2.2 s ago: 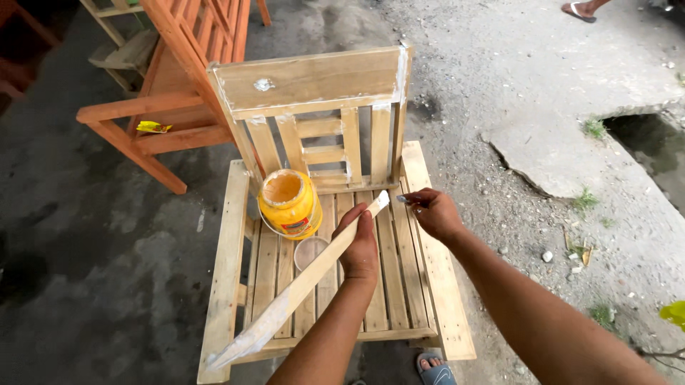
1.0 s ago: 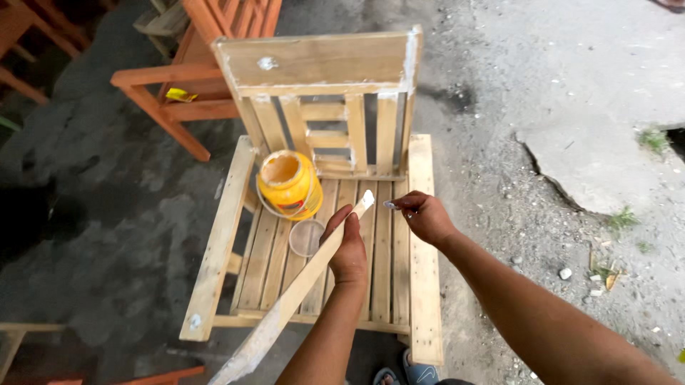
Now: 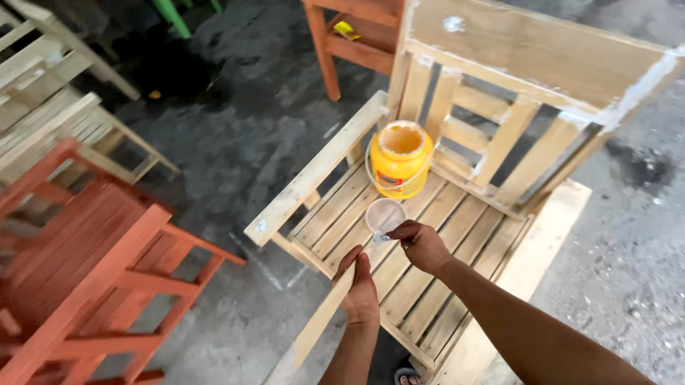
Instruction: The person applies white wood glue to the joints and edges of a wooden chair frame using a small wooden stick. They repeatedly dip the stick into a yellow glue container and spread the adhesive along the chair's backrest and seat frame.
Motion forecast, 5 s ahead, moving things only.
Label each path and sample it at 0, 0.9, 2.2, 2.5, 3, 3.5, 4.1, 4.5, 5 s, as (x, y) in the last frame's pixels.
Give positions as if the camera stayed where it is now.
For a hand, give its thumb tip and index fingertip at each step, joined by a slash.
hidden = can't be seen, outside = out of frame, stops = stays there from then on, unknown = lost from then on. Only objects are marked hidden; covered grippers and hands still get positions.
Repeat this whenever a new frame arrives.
long wooden glue stick: (319, 321) outside (378, 384) outside (385, 380) (386, 378) (384, 378) (384, 378) outside
small glue scraper: (383, 237) (372, 263) (366, 279) (367, 281) (368, 280) (370, 279) (368, 280) (369, 282) (380, 274)
left hand: (363, 257)/(360, 249) (350, 309)/(344, 303) (357, 304)/(351, 300) (361, 307)/(354, 303) (363, 306)/(356, 301) (365, 305)/(358, 302) (365, 306)/(358, 303) (365, 306)/(357, 303) (372, 312)/(364, 308)
right hand: (405, 243)/(388, 236) (386, 261)/(371, 260) (389, 283)/(365, 280) (390, 283)/(368, 284) (393, 282)/(371, 283) (392, 283)/(372, 282) (393, 289)/(369, 283) (391, 286)/(369, 284) (398, 278)/(382, 276)

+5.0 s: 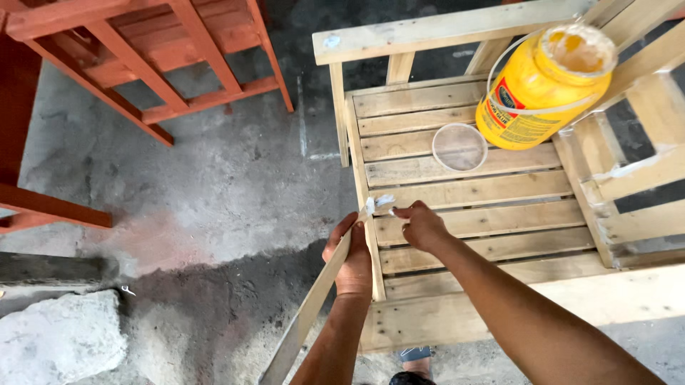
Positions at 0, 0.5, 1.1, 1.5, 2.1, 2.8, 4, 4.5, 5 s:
long wooden glue stick: (318, 294) (317, 312) (316, 322) (338, 332) (415, 305) (498, 196) (584, 26) (537, 1) (438, 18)
small glue scraper: (393, 211) (429, 200) (465, 213) (492, 216) (520, 185) (550, 89) (552, 61) (564, 69) (573, 85)
left hand: (358, 226)/(354, 218) (374, 243)/(373, 231) (388, 255)/(389, 242) (416, 257)/(416, 244) (483, 228)/(481, 216) (528, 119)/(534, 100) (516, 75)/(510, 74) (524, 70)/(511, 69) (506, 47)/(502, 43)
right hand: (406, 228)/(393, 214) (435, 214)/(427, 199) (471, 225)/(464, 209) (499, 226)/(492, 213) (527, 197)/(519, 179) (555, 113)/(553, 97) (555, 73)/(553, 63) (572, 88)/(566, 64) (575, 103)/(574, 86)

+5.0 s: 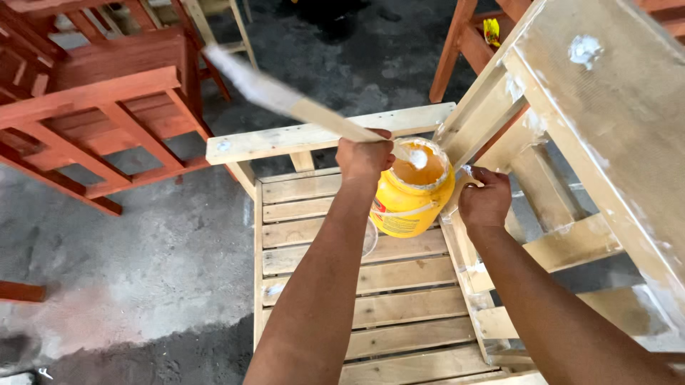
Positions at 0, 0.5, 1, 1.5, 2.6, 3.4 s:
long wooden glue stick: (326, 120) (273, 205) (268, 235) (277, 250) (295, 305) (285, 381)
small glue scraper: (469, 170) (450, 186) (432, 197) (438, 201) (453, 224) (397, 286)
left hand: (388, 144)/(387, 140) (345, 189)/(344, 177) (331, 213)/(334, 202) (330, 227)/(334, 213) (344, 273)/(349, 252) (311, 358)/(315, 334)
right hand: (473, 186)/(470, 170) (442, 188)/(442, 178) (427, 209)/(430, 197) (435, 216)/(436, 198) (447, 256)/(447, 223) (397, 314)/(395, 287)

